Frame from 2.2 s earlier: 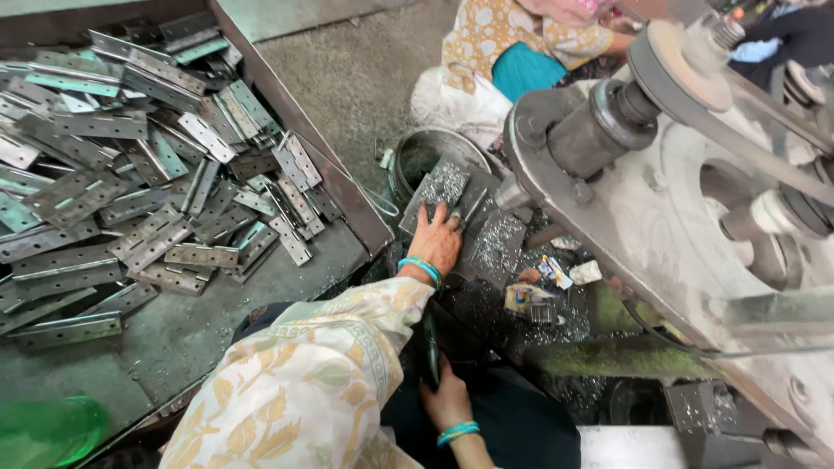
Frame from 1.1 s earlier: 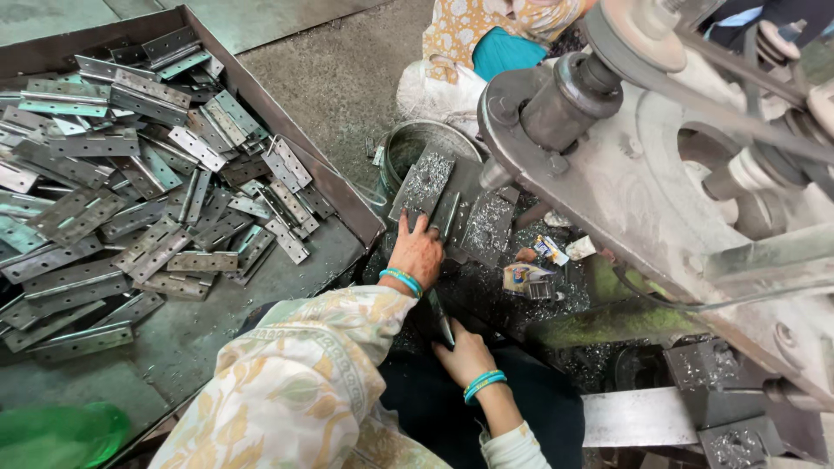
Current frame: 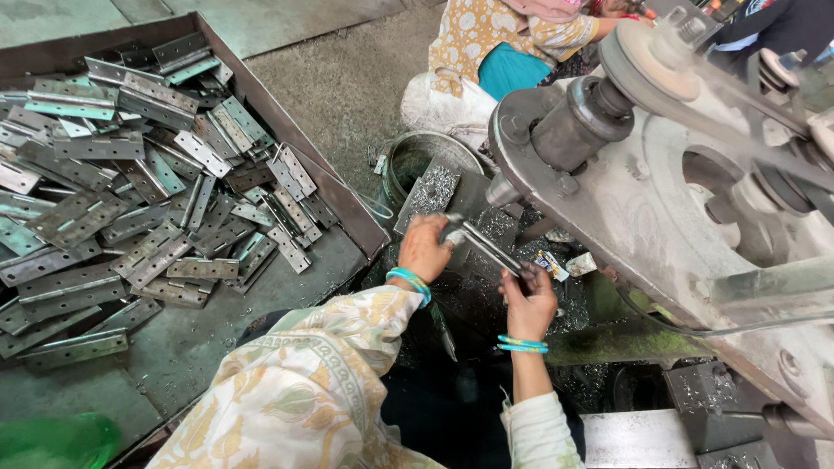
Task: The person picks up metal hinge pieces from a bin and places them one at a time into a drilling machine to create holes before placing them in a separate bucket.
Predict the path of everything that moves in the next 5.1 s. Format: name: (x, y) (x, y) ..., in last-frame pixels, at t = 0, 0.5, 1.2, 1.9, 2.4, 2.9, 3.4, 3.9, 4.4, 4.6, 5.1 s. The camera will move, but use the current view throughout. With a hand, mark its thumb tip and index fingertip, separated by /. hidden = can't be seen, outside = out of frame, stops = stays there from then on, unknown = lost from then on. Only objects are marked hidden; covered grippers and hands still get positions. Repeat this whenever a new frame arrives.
steel hinge with holes: (490, 249) (457, 234) (458, 215) (466, 207) (467, 204) (475, 196) stops
steel hinge with holes: (152, 254) (152, 254) (152, 254) (152, 254) (152, 254) (152, 254) (152, 254) (152, 254) (165, 260) (158, 253) (212, 228)
bent metal lever handle: (443, 332) (453, 330) (446, 340) (447, 350) (449, 343) (438, 356) (453, 326) (454, 324) (448, 335) (446, 333) (446, 328)
left hand: (452, 241)/(456, 222) (447, 258)/(447, 245) (448, 246)/(447, 238) (453, 232)/(452, 226) (454, 239)/(452, 228) (454, 235)/(453, 226) (239, 280)/(239, 262) (175, 271)/(176, 255) (172, 273)/(166, 257) (169, 279)/(166, 263) (210, 242)/(206, 217)
right hand: (502, 273)/(515, 263) (458, 304)/(469, 283) (435, 369)/(454, 335) (438, 370)/(455, 338) (438, 367)/(454, 337) (430, 378)/(447, 348) (448, 353)/(464, 326) (448, 354)/(464, 325) (439, 359)/(455, 329) stops

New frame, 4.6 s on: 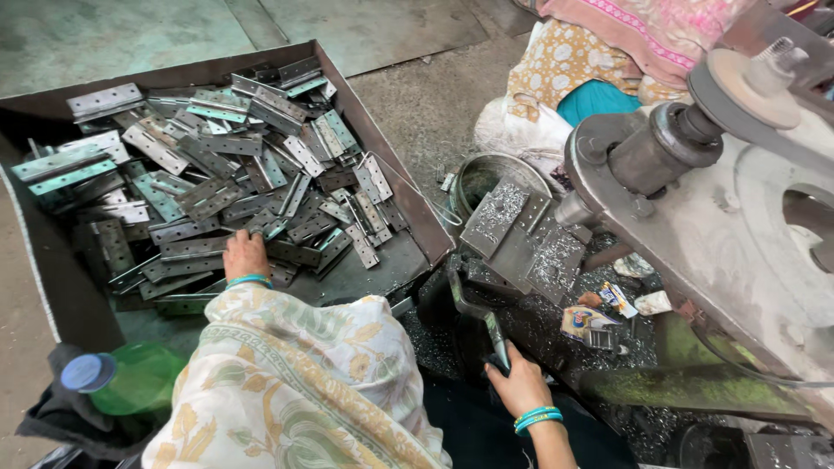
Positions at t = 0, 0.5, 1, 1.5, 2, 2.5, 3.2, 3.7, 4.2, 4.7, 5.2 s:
steel hinge with holes: (262, 227) (312, 208) (522, 250) (538, 245) (536, 240) (535, 242) (531, 235) (527, 234) (532, 229) (535, 216) (539, 217)
bent metal lever handle: (498, 341) (500, 337) (504, 340) (504, 340) (504, 338) (505, 339) (503, 340) (489, 354) (483, 363) (480, 362) (497, 353)
left hand: (259, 253)/(259, 240) (300, 225)/(300, 203) (496, 256)/(495, 235) (508, 268)/(521, 256) (511, 266)/(514, 256) (511, 273)/(509, 269) (509, 266)/(508, 260) (511, 263)/(510, 254) (512, 252)/(515, 243) (516, 246)/(515, 241) (521, 246)/(522, 231)
right hand: (488, 365)/(507, 339) (490, 363)/(510, 335) (492, 366)/(512, 340) (491, 366)/(516, 335) (493, 366)/(517, 335) (493, 367)/(517, 335) (493, 366)/(514, 334) (478, 384)/(501, 353) (470, 385)/(494, 358) (471, 387)/(492, 358) (488, 371)/(507, 344)

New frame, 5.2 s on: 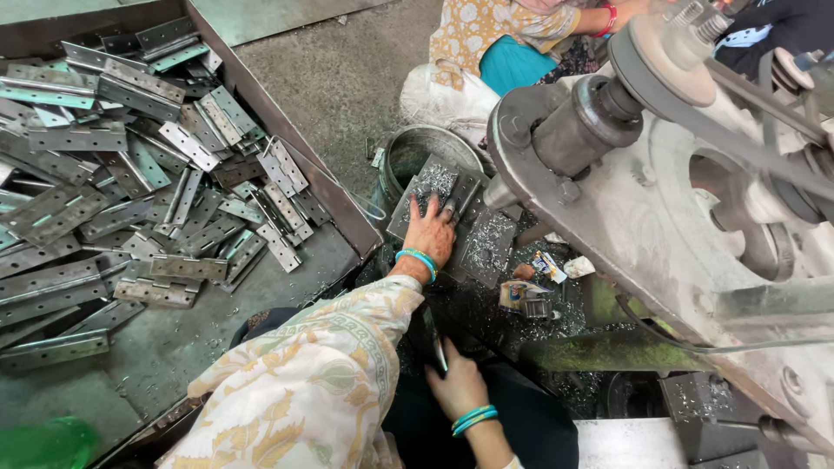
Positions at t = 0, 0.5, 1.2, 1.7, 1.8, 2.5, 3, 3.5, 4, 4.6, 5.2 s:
steel hinge with holes: (465, 202) (467, 201) (466, 199) (458, 250) (459, 251) (493, 267) (456, 234) (458, 225) (458, 221) (461, 218) (462, 210)
left hand: (452, 232)/(452, 214) (452, 232)/(450, 220) (451, 234)/(450, 223) (434, 279)/(436, 268) (435, 278)/(436, 265) (454, 249)/(456, 234) (444, 257)/(445, 240) (449, 251)/(445, 239) (443, 249)/(444, 233) (448, 248)/(448, 236) (446, 238)/(445, 228)
right hand: (428, 368)/(446, 336) (428, 369)/(443, 335) (425, 372)/(442, 339) (436, 365)/(450, 341) (436, 366)/(451, 340) (494, 286)/(505, 274) (450, 281)/(455, 258) (427, 376)/(450, 341) (432, 363)/(448, 341) (430, 368)/(448, 339) (423, 372)/(442, 338)

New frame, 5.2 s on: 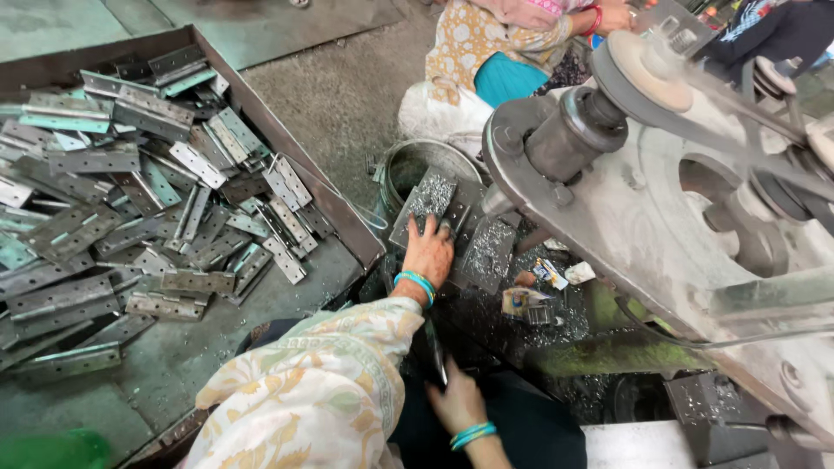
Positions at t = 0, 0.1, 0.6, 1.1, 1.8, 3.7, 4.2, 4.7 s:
steel hinge with holes: (460, 221) (461, 219) (461, 211) (461, 209) (467, 201) (459, 202) stops
bent metal lever handle: (437, 361) (444, 352) (435, 356) (429, 365) (427, 368) (438, 308) stops
right hand: (428, 382)/(445, 348) (436, 374)/(448, 344) (429, 378)/(442, 347) (418, 385)/(440, 351) (416, 388)/(437, 356) (435, 336)/(450, 317) (434, 334)/(449, 314) (433, 332)/(448, 308)

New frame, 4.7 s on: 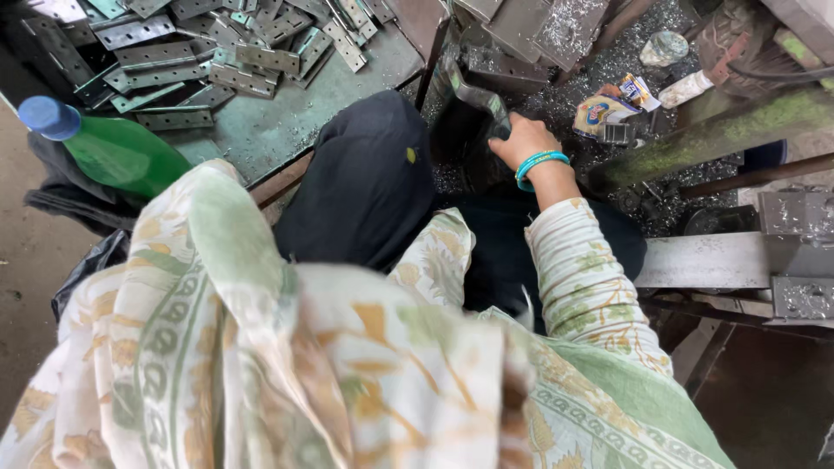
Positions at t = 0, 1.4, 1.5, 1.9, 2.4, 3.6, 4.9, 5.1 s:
steel hinge with holes: (244, 78) (226, 88) (229, 85) (220, 83) (219, 108) (345, 10) (548, 30) (551, 23)
bent metal lever handle: (499, 115) (496, 142) (496, 141) (493, 142) (493, 138) (498, 136) (507, 147) (509, 147)
right hand: (491, 143)/(510, 122) (486, 168)/(507, 138) (486, 168)/(508, 137) (480, 170)/(503, 138) (480, 171)/(503, 139) (481, 179)/(507, 143) (491, 183)/(519, 150) (494, 182)/(522, 150)

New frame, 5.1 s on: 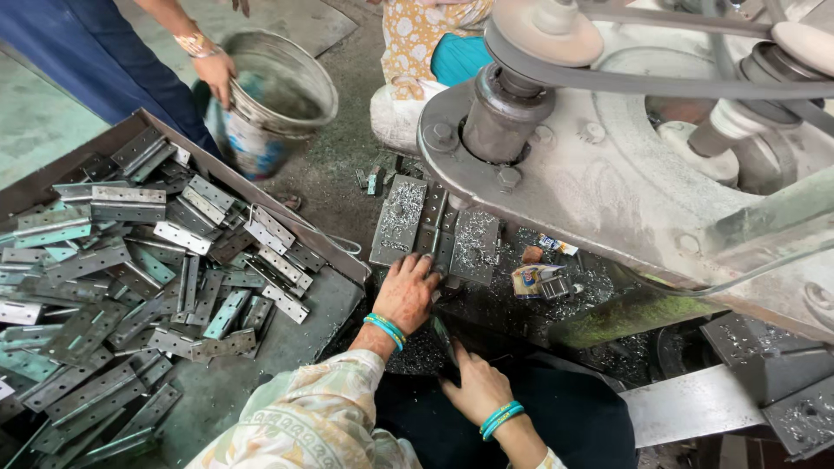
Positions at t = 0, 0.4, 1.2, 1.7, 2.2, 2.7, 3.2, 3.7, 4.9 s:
steel hinge with holes: (431, 253) (434, 244) (431, 237) (433, 233) (432, 230) (435, 214) (440, 210) (438, 227) (474, 260)
bent metal lever handle: (444, 340) (451, 352) (450, 351) (454, 358) (452, 366) (445, 369) (443, 378) (451, 354) (445, 352)
left hand: (429, 296)/(435, 276) (431, 277)/(428, 266) (433, 276)/(428, 266) (432, 267)/(430, 257) (430, 256)/(430, 244) (431, 256)/(431, 241) (438, 245)/(435, 232) (433, 261)/(431, 249) (428, 263)/(427, 241)
right hand: (442, 381)/(457, 336) (447, 383)/(466, 336) (451, 389)/(464, 355) (454, 393)/(465, 357) (449, 395)/(464, 360) (445, 404)/(459, 367) (442, 404)/(455, 366) (450, 385)/(462, 355) (480, 276)/(489, 261)

